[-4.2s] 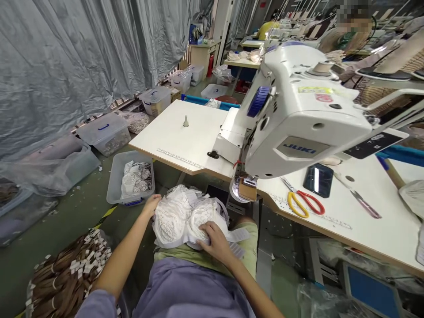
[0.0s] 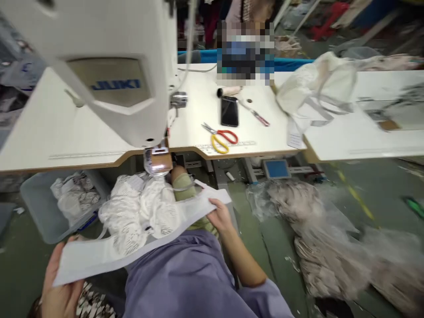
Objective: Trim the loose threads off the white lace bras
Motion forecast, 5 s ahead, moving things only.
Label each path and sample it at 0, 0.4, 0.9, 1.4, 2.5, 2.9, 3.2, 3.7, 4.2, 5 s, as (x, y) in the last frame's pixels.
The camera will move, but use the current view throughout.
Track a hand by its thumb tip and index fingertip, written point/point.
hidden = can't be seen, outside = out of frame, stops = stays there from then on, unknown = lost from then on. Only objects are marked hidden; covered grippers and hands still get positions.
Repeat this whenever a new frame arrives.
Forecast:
white lace bra: (146, 243) (157, 237) (167, 237) (163, 213) (164, 212) (164, 210) (159, 213) (147, 218) (143, 218) (143, 217)
left hand: (76, 246)/(72, 238) (85, 262)/(66, 233) (65, 256)/(64, 273) (98, 212)/(103, 212) (138, 242)/(131, 251) (142, 237)/(140, 232) (197, 222)/(197, 208) (188, 215)/(188, 203) (180, 212)/(182, 205) (175, 211)/(180, 216)
right hand: (212, 200)/(210, 190) (223, 201)/(222, 190) (243, 190)/(242, 177) (202, 202)/(207, 193) (212, 201)/(210, 203) (208, 193)/(208, 196) (196, 212)/(194, 210) (187, 216)/(186, 212) (184, 217)/(189, 211) (180, 214)/(177, 210)

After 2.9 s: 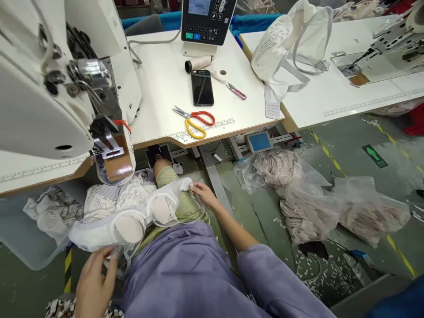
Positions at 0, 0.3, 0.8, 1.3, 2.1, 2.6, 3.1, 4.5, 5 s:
white lace bra: (143, 216) (131, 227) (113, 240) (108, 241) (106, 241) (107, 240) (107, 239) (115, 230) (119, 228)
left hand: (121, 254)/(120, 248) (175, 225)/(176, 207) (162, 222)/(162, 207) (152, 221)/(155, 211) (147, 222)/(155, 224) (144, 222)/(151, 223) (143, 223)/(152, 229) (147, 224)/(151, 223) (151, 224)/(154, 226)
right hand: (188, 186)/(189, 188) (172, 214)/(171, 211) (161, 224)/(159, 219) (158, 225)/(163, 217) (151, 225)/(147, 222) (161, 211)/(163, 211) (149, 227)/(152, 227) (152, 224)/(155, 230) (157, 225)/(160, 228)

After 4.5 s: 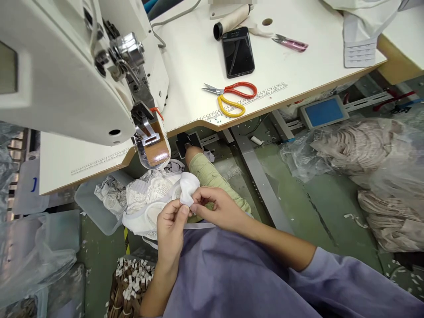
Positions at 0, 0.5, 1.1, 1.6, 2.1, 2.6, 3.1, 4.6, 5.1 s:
white lace bra: (159, 208) (161, 207) (162, 208) (160, 208) (159, 209) (146, 197) (131, 224) (144, 214) (144, 204)
red and yellow scissors: (229, 95) (229, 95) (229, 95) (229, 95) (229, 95) (220, 94) (238, 173) (206, 207) (220, 201)
left hand: (186, 205)/(189, 205) (189, 206)/(193, 208) (189, 204)/(192, 207) (188, 202)/(190, 210) (190, 201)/(191, 208) (155, 198)/(152, 196) (162, 197)/(168, 195) (176, 198)/(176, 195) (144, 200)/(148, 199)
right hand: (191, 206)/(194, 211) (195, 207)/(199, 210) (194, 206)/(199, 207) (193, 204)/(197, 207) (191, 204)/(195, 208) (229, 97)/(231, 85) (239, 172)/(228, 157) (203, 212)/(190, 186) (214, 204)/(202, 184)

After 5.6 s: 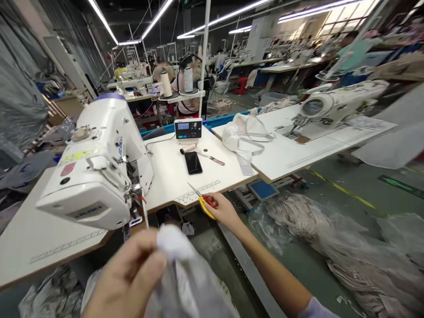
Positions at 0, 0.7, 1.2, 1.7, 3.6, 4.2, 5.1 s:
white lace bra: (179, 278) (162, 144) (168, 174) stops
white lace bra: hidden hidden hidden (129, 300) outside (151, 305) (157, 274)
red and yellow scissors: (205, 202) (236, 191) (214, 173) (213, 179) stops
left hand: (172, 223)/(168, 217) (185, 151)/(186, 151) outside outside outside (133, 298)/(141, 286) (149, 272)/(154, 273)
right hand: (205, 204)/(204, 198) (235, 191)/(235, 188) (214, 176)/(215, 176) (155, 317)/(145, 287) unknown

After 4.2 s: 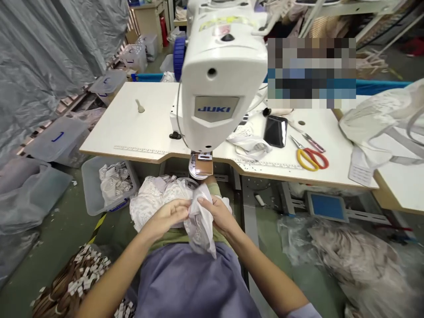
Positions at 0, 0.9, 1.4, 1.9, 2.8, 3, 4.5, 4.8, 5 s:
white lace bra: (199, 219) (210, 203) (209, 200) (211, 200) (211, 198) (212, 196) (201, 200) (205, 193) (208, 189)
red and yellow scissors: (307, 155) (307, 155) (308, 145) (322, 164) (226, 220) (223, 220) (295, 181) (294, 161) (310, 170)
pink thread snips: (314, 143) (314, 143) (314, 143) (314, 143) (314, 143) (314, 143) (314, 143) (314, 143) (335, 141)
left hand: (188, 206)/(190, 202) (206, 198)/(205, 200) (196, 189)/(192, 201) (203, 189)/(202, 191) (205, 200)/(206, 201) (208, 201)/(211, 209) (189, 191)/(184, 200) unknown
right hand: (198, 198)/(197, 205) (254, 178)/(250, 189) (302, 150)/(305, 147) (313, 166)/(316, 162) (228, 229)/(224, 199) (222, 220)/(221, 197) (298, 179)/(307, 172) (310, 158)/(316, 152) (323, 140)/(327, 137)

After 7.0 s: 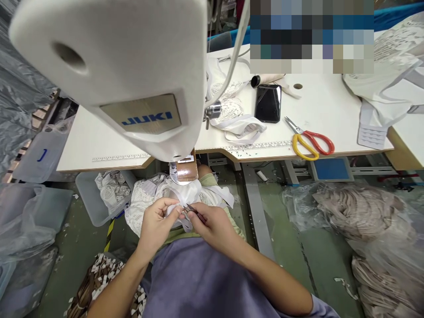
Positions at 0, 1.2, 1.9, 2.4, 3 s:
white lace bra: (191, 200) (191, 203) (211, 206) (334, 269) (275, 238)
pink thread snips: (194, 212) (228, 189) (280, 120) (302, 110) (302, 110)
left hand: (182, 207)/(179, 205) (181, 207)/(180, 205) (215, 245)/(227, 253) (351, 270)/(410, 286) (275, 212)/(260, 228)
right hand: (193, 211)/(194, 219) (221, 194)/(227, 201) (272, 128)/(273, 120) outside/(327, 291) (293, 236)/(261, 218)

